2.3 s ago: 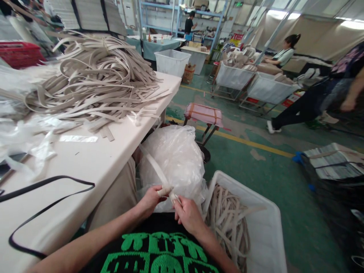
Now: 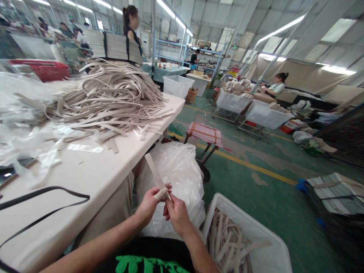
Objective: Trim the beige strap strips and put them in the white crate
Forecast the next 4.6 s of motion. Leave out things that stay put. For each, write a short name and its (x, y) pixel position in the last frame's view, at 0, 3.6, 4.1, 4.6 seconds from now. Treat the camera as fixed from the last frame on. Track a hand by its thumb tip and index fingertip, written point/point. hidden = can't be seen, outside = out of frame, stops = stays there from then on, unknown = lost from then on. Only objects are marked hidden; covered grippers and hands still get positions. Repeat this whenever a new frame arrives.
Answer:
beige strap in a clear sleeve: (166, 194) (175, 184) (169, 191) (163, 197)
right hand: (165, 197)/(161, 205) (166, 181)/(166, 188) unknown

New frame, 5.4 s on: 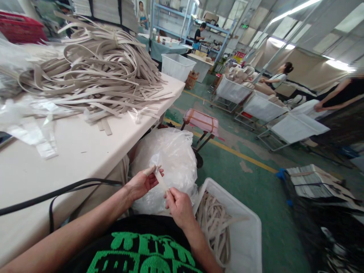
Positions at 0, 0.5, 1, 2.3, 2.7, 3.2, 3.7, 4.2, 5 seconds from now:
beige strap in a clear sleeve: (164, 187) (163, 183) (161, 176) (160, 189) (163, 193) (174, 192) (177, 205) (159, 191) (162, 193)
left hand: (156, 167)/(159, 168) (160, 171)/(164, 174) (159, 171)/(166, 175) (152, 167)/(155, 168) (162, 181)/(166, 187) (151, 173)/(160, 179) (151, 161)/(152, 159) (160, 165)/(164, 163) (172, 181)/(170, 192)
right hand: (167, 192)/(165, 200) (164, 186)/(162, 193) (159, 182)/(157, 191) (161, 195)/(158, 202) (164, 183)/(161, 194) (168, 184)/(162, 187) (223, 224)/(221, 223) (157, 197)/(158, 208) (175, 170)/(172, 173)

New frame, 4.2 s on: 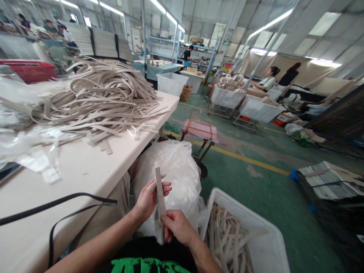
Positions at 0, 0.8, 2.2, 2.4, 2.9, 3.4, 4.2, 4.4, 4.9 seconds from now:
clear plastic sleeve: hidden hidden hidden hidden (35, 156) (68, 166) (159, 190) (156, 196) (159, 197)
left hand: (160, 178)/(164, 176) (172, 195)/(172, 207) (73, 156)/(72, 148) (57, 158)/(52, 153) (41, 155)/(48, 164) (46, 154)/(61, 156) (139, 219)/(149, 217) (153, 196)/(154, 187) (164, 223)/(158, 229)
right hand: (159, 214)/(161, 226) (174, 182)/(172, 186) unknown

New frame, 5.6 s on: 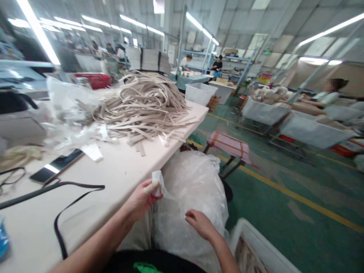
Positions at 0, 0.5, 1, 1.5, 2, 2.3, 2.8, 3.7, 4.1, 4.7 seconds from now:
clear plastic sleeve: (163, 189) (151, 149) (127, 156) (132, 162) (136, 160) (137, 160) (136, 157) (146, 178) (179, 177) (171, 190)
small bunch of beige straps: hidden hidden hidden hidden (145, 129) (147, 127) (127, 124) (161, 182) (190, 219) (192, 224)
left hand: (159, 181)/(158, 191) (140, 107)/(144, 108) (120, 144)/(121, 148) (125, 153)/(128, 159) (131, 154)/(134, 162) (132, 156)/(135, 162) (133, 154)/(139, 154) (126, 139)/(126, 140) (183, 175)/(184, 176) (175, 188)/(174, 186)

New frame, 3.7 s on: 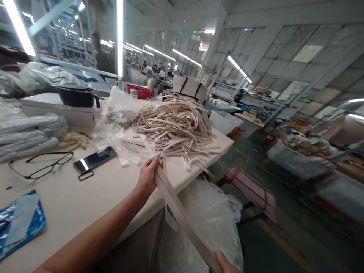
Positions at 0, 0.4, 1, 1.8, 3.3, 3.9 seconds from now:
clear plastic sleeve: (167, 203) (202, 218) (183, 224) (198, 235) hidden (212, 252)
small bunch of beige straps: (181, 215) outside outside outside outside hidden
left hand: (160, 156)/(158, 157) (209, 218)/(207, 219) (188, 225)/(187, 221) (208, 248)/(203, 247) unknown

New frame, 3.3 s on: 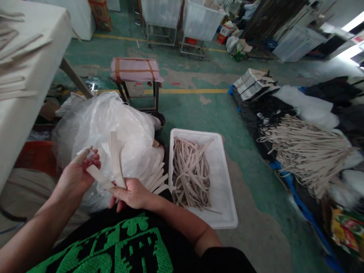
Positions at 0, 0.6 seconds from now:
small bunch of beige straps: (121, 182) (243, 175)
right hand: (108, 190)/(110, 196) (225, 182)/(219, 185)

